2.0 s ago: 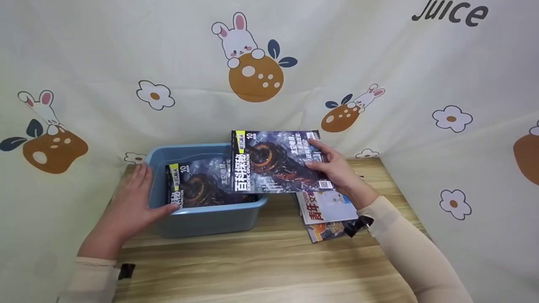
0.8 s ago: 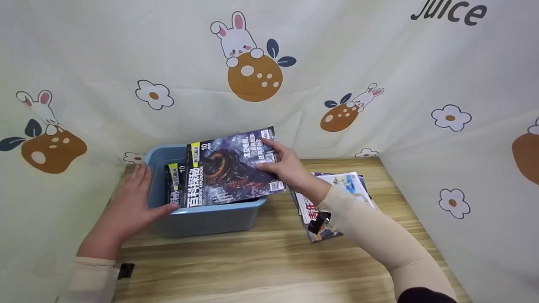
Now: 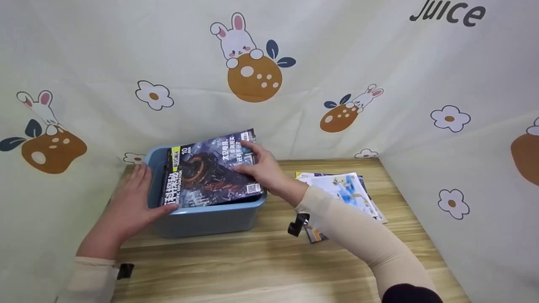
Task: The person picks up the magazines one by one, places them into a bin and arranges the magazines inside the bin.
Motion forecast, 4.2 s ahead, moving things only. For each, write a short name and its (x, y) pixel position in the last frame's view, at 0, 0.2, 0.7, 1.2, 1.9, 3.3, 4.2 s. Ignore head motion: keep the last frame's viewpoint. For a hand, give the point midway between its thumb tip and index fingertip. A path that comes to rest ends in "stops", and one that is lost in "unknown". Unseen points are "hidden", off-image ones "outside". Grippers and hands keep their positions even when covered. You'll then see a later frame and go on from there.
dark blue science magazine: (211, 171) (208, 172) (205, 173) (205, 176) (211, 185) stops
right hand: (233, 157) (230, 157) (226, 159) (230, 151) (275, 156) (346, 185) (346, 190)

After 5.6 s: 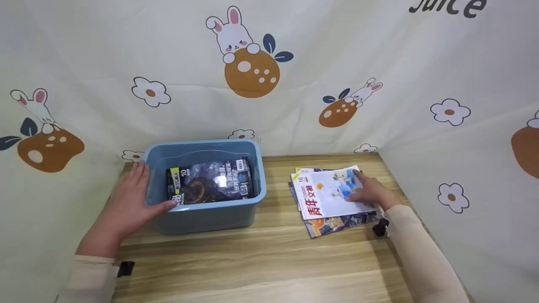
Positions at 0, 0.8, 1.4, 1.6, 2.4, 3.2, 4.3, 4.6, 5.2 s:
white magazine with red title: (335, 194) (336, 193) (336, 192) (335, 192) (333, 189) (326, 180) (316, 158) (308, 155) (290, 157)
right hand: (347, 187) (353, 185) (354, 183) (353, 182) (348, 181) (344, 172) (339, 151) (334, 148) (315, 148)

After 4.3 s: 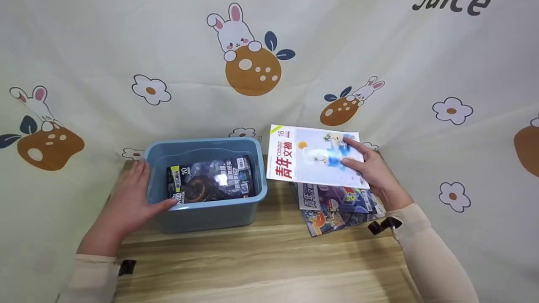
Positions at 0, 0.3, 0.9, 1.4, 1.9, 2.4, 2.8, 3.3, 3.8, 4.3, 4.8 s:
white magazine with red title: (317, 157) (310, 154) (291, 156) (269, 157) (248, 159) (228, 165) (217, 166) (211, 170) (210, 172) (209, 186) (209, 186)
right hand: (341, 149) (336, 146) (316, 147) (295, 146) (275, 146) (253, 151) (241, 153) (232, 155) (229, 155) (238, 148) (291, 160)

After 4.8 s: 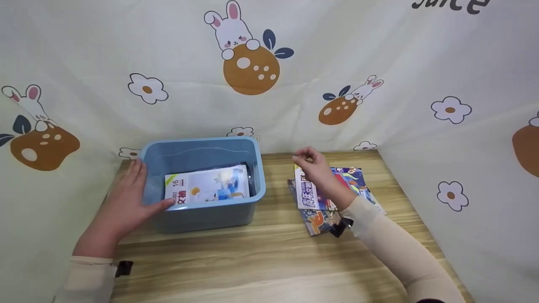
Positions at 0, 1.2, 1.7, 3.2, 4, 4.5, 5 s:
right hand: (290, 160) (350, 184) (351, 183) (347, 186) (352, 184) stops

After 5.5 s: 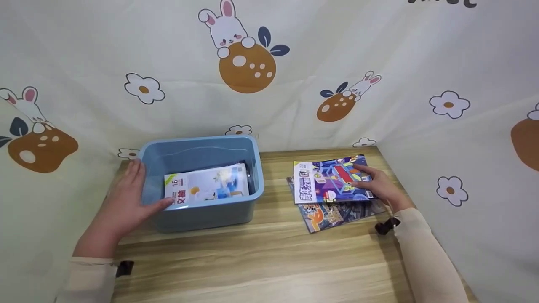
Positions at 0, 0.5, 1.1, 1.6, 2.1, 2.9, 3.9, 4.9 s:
purple cartoon magazine: (333, 179) (329, 173) (319, 160) (307, 153) (285, 151) (248, 153) (214, 164) (195, 170)
right hand: (350, 176) (349, 168) (343, 157) (333, 148) (313, 145) (275, 143) (237, 150) (217, 156)

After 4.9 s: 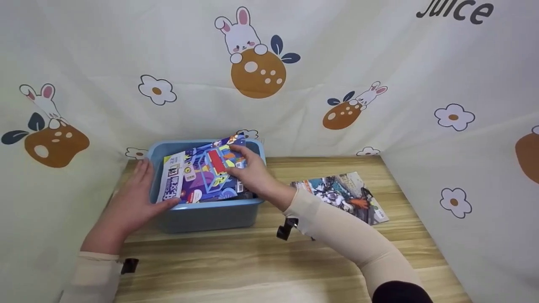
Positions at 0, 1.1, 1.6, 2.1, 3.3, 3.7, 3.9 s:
purple cartoon magazine: (202, 172) (206, 178) (213, 187) stops
right hand: (224, 158) (222, 160) (296, 161) (345, 187) (352, 193) (351, 188) (352, 188)

